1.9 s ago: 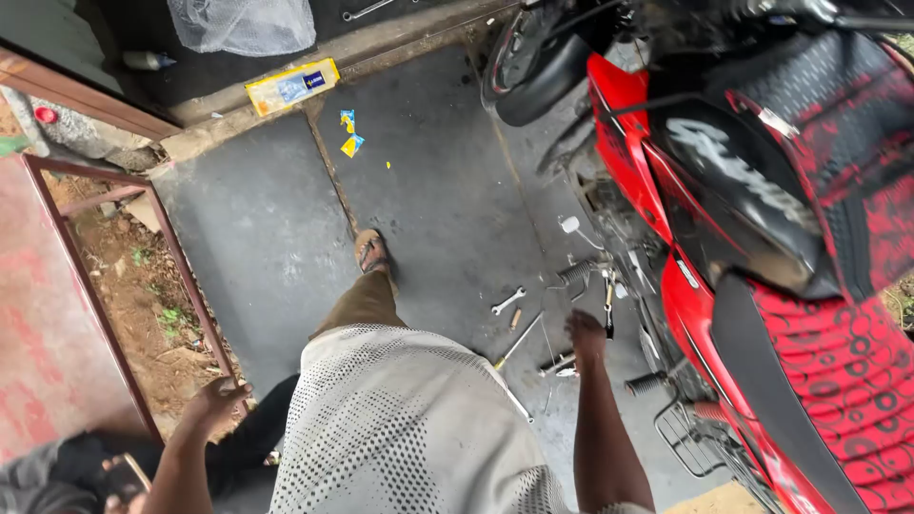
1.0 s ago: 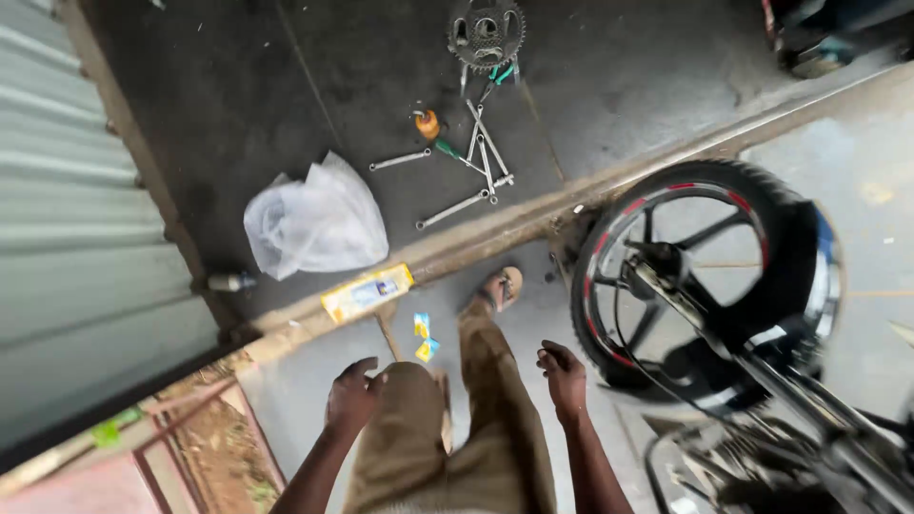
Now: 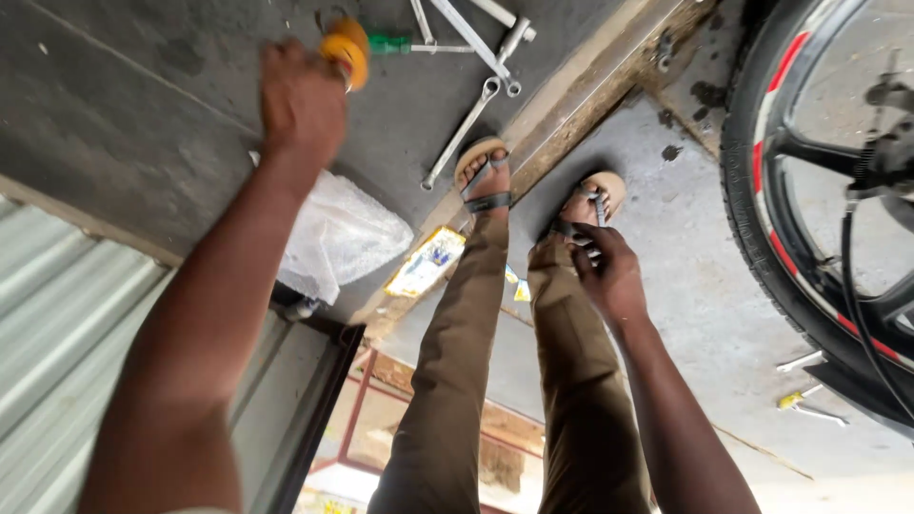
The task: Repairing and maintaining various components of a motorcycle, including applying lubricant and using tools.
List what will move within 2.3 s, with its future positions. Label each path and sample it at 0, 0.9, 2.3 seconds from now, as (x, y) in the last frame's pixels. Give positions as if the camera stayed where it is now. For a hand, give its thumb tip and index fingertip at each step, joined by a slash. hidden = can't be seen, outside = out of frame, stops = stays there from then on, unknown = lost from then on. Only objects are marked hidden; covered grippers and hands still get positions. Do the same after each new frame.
orange oil can with red cap and spout: (344, 54) (879, 279) (874, 251)
left hand: (326, 96)/(320, 83) (555, 394)/(602, 355) (418, 409)/(415, 355)
right hand: (575, 253)/(581, 231) (816, 326)/(912, 343) (886, 282)/(848, 279)

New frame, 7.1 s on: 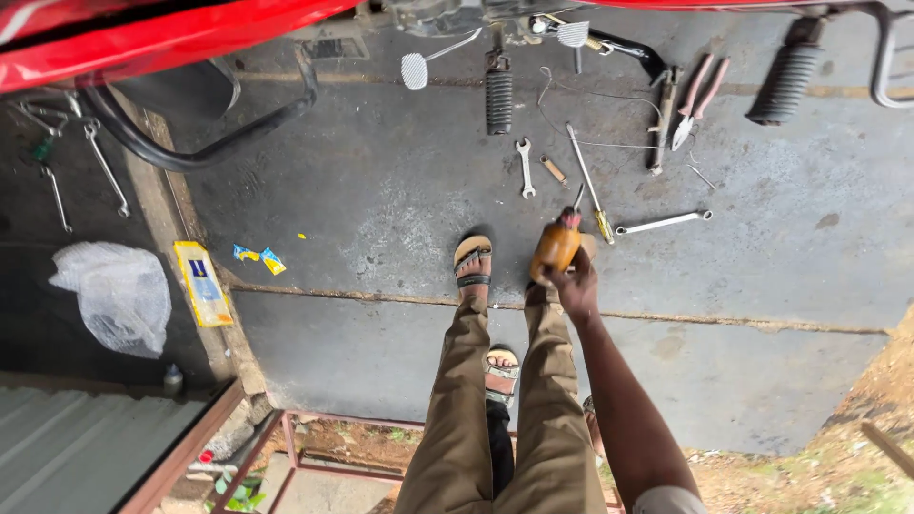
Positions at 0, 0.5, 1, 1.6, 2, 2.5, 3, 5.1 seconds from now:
orange oil can with red cap and spout: (557, 247) (593, 325) outside outside outside outside hidden hidden
right hand: (545, 265)/(559, 245) (570, 346)/(591, 322) outside outside outside outside unknown

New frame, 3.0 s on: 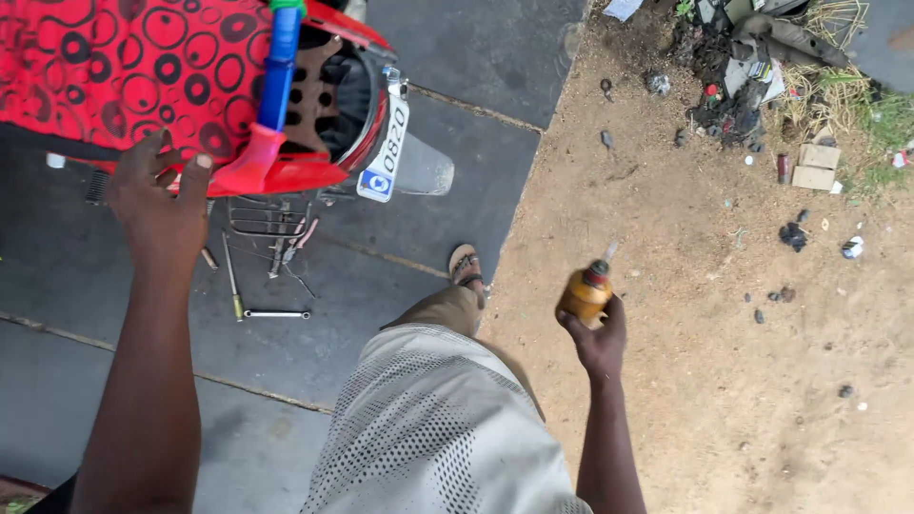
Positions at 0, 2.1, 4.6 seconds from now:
orange oil can with red cap and spout: (587, 296) hidden outside
left hand: (200, 168)/(161, 136) (320, 289)/(299, 284) outside
right hand: (561, 317)/(594, 297) (343, 112)/(338, 102) outside

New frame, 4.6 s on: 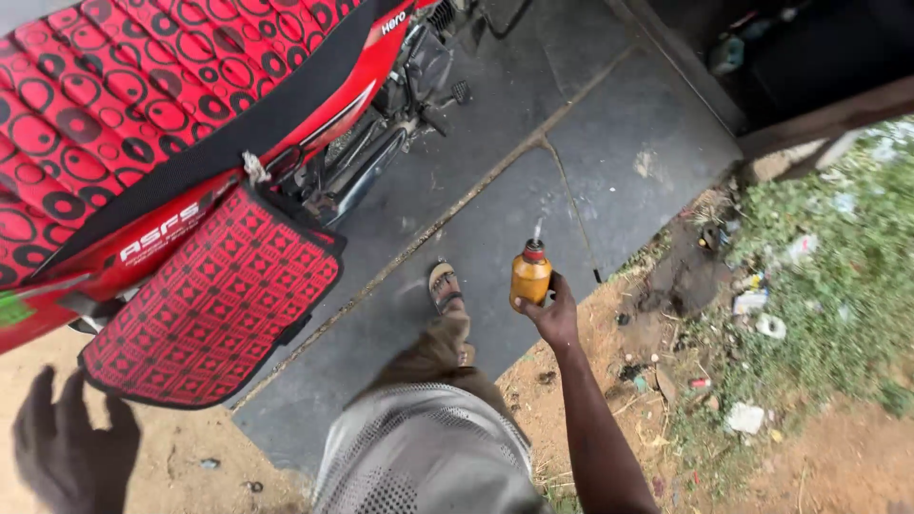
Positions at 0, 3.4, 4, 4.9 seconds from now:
orange oil can with red cap and spout: (531, 277) (372, 133) (375, 136) (380, 137)
left hand: (105, 395)/(78, 388) (90, 168)/(76, 159) (141, 114)/(151, 86) (76, 164)/(72, 152)
right hand: (519, 301)/(548, 272) (369, 149)/(385, 141) (374, 151)/(387, 155) (377, 152)/(394, 144)

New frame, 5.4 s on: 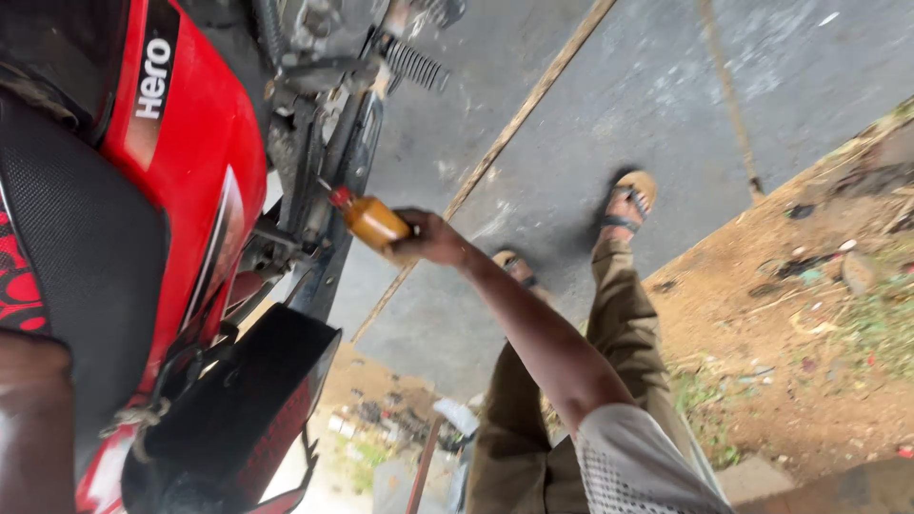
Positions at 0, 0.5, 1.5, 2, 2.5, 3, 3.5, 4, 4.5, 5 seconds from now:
orange oil can with red cap and spout: (374, 223) (624, 174) (396, 111) (392, 113) (388, 114) (403, 133) (577, 183) (659, 199) (832, 318) outside
right hand: (387, 252)/(383, 219) (614, 224)/(644, 154) (413, 143)/(426, 109) (406, 143)/(421, 114) (401, 148)/(418, 115) (418, 161)/(429, 129) (567, 213)/(578, 182) (640, 239)/(654, 200) (809, 365)/(847, 311) outside

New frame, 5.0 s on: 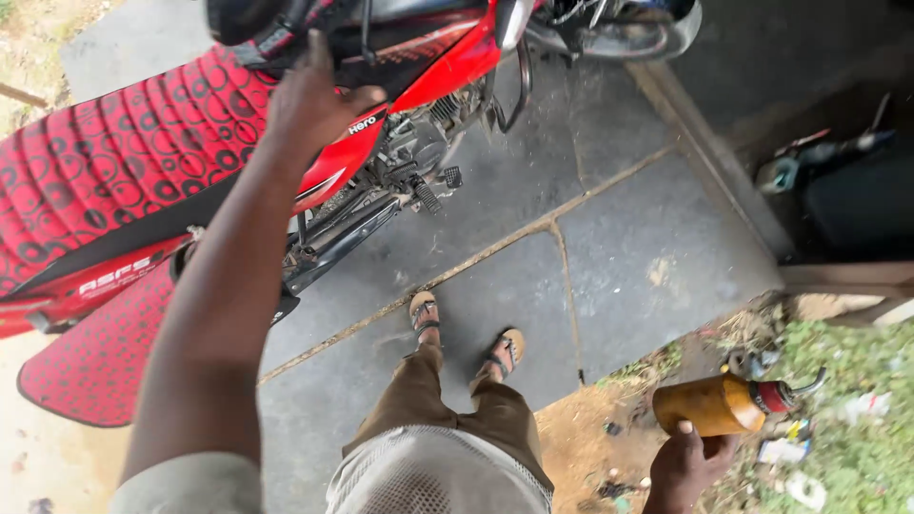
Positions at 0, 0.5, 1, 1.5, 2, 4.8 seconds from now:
orange oil can with red cap and spout: (713, 405) (785, 340) (882, 202) outside outside outside
left hand: (379, 101)/(304, 31) (360, 90)/(266, 33) (359, 40)/outside (400, 46)/(338, 21) (467, 140)/(431, 148) unknown
right hand: (685, 426)/(717, 407) (756, 362)/(800, 340) (830, 191)/(884, 148) outside outside outside

